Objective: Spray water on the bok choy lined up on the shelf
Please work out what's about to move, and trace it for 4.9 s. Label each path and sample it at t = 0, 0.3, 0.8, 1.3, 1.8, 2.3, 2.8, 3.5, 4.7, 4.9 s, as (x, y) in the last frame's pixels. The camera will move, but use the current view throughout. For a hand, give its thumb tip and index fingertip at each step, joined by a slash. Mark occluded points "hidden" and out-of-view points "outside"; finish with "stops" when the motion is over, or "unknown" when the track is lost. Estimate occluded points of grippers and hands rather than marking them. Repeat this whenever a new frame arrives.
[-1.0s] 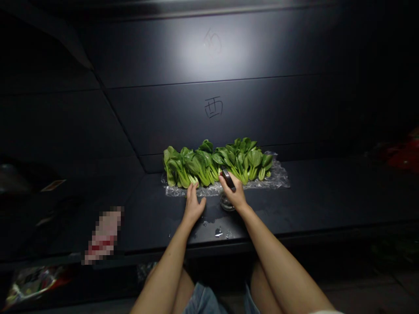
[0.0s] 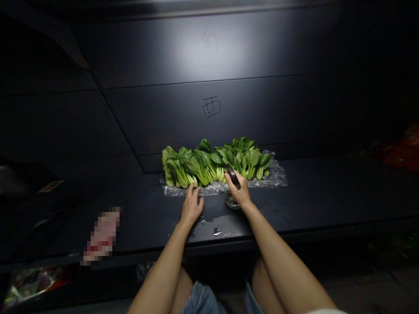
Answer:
clear spray bottle with black nozzle: (233, 190) (237, 191) (240, 190) (245, 189) (247, 189) (250, 188) (253, 187) (256, 186) (264, 187) (262, 187)
left hand: (200, 197)/(201, 188) (202, 197)/(203, 188) (202, 198)/(203, 187) (203, 197)/(205, 187) (207, 196)/(208, 186) (210, 196)/(212, 186) (212, 197)/(213, 190) stops
right hand: (226, 174)/(225, 176) (230, 173)/(229, 176) (234, 174)/(233, 177) (239, 172)/(238, 178) (243, 172)/(241, 177) (247, 171)/(245, 175) (250, 171)/(248, 174) (254, 170)/(252, 173) (261, 170)/(259, 172) (259, 171)/(256, 175)

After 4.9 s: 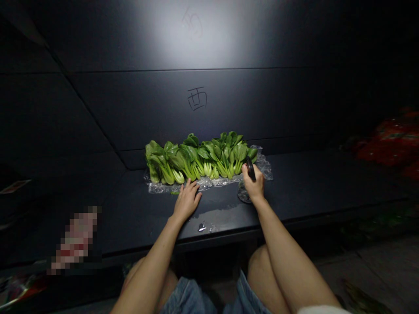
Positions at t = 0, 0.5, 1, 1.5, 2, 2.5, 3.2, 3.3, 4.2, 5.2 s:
clear spray bottle with black nozzle: (247, 181) (240, 181) (235, 182) (230, 184) (226, 185) (223, 185) (219, 186) (219, 186) (215, 187) (211, 188)
right hand: (245, 166)/(243, 170) (235, 166)/(234, 171) (230, 166)/(229, 172) (222, 169)/(222, 171) (218, 171)/(218, 172) (215, 171)/(215, 172) (210, 171)/(210, 173) (210, 171)/(210, 173) (206, 173)/(206, 174) (200, 175)/(201, 177)

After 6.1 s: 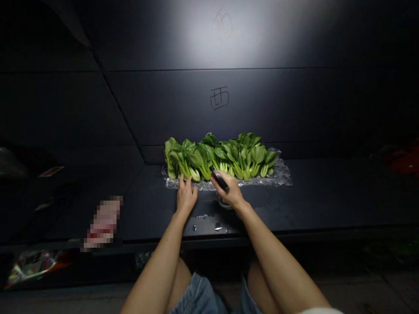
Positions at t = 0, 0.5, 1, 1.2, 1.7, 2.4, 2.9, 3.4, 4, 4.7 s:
clear spray bottle with black nozzle: (223, 189) (220, 190) (216, 190) (215, 190) (214, 191) (211, 191) stops
right hand: (211, 178)/(210, 176) (206, 180)/(205, 177) (202, 181)/(201, 177) (202, 181)/(201, 178) (202, 180)/(201, 179) (199, 179)/(200, 181) (198, 179)/(197, 180) (199, 182)/(198, 177) stops

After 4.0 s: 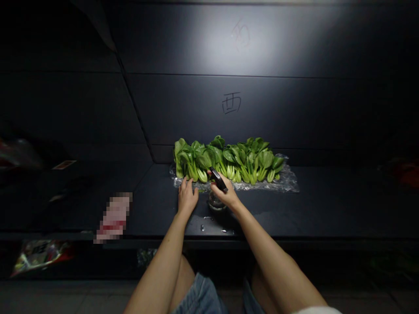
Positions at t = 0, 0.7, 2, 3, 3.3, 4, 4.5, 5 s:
clear spray bottle with black nozzle: (217, 192) (217, 192) (215, 191) (209, 193) stops
right hand: (212, 185)/(207, 174) (210, 183)/(207, 177) (208, 182)/(205, 183) (197, 183)/(197, 184) (196, 182)/(195, 182) stops

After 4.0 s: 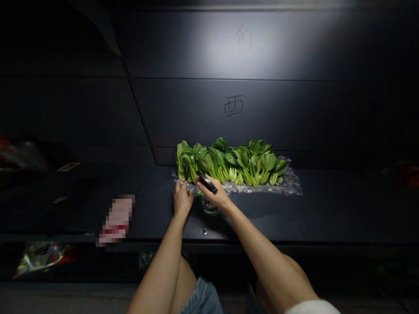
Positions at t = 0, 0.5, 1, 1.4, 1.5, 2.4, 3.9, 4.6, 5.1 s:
clear spray bottle with black nozzle: (209, 195) (209, 196) (210, 196) (220, 195) (221, 195) (233, 194) (250, 194) (254, 194) (257, 194)
left hand: (190, 189)/(187, 181) (190, 189)/(187, 181) (191, 189)/(188, 182) (192, 189)/(189, 181) (193, 189)/(191, 181) (195, 191)/(194, 182) stops
right hand: (197, 184)/(196, 182) (195, 185)/(194, 186) (198, 185)/(196, 185) (208, 181)/(207, 185) (210, 181)/(209, 183) (224, 179)/(223, 184) (244, 176)/(240, 182) (249, 177)/(245, 181) (252, 177)/(248, 180)

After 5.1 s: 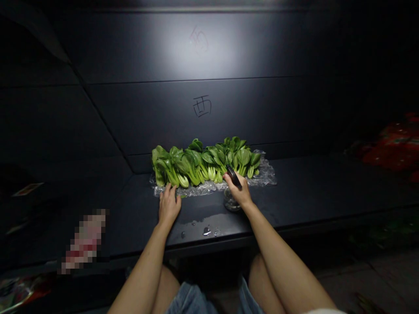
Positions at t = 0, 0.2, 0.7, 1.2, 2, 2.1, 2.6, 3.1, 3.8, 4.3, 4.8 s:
clear spray bottle with black nozzle: (232, 190) (234, 190) (235, 190) (235, 190) (236, 189) (238, 190) (241, 188) (244, 188) (254, 188) (252, 188) (246, 189)
left hand: (177, 195)/(177, 186) (179, 194)/(178, 185) (185, 191)/(184, 181) (194, 189)/(195, 178) (200, 188)/(200, 179) (200, 189)/(201, 179) unknown
right hand: (226, 175)/(224, 178) (227, 175)/(225, 178) (228, 175)/(226, 179) (228, 175)/(226, 178) (230, 174)/(228, 177) (231, 174)/(229, 178) (235, 172)/(233, 176) (240, 171)/(237, 176) (249, 171)/(247, 174) (247, 171)/(244, 174) (237, 174)/(237, 178)

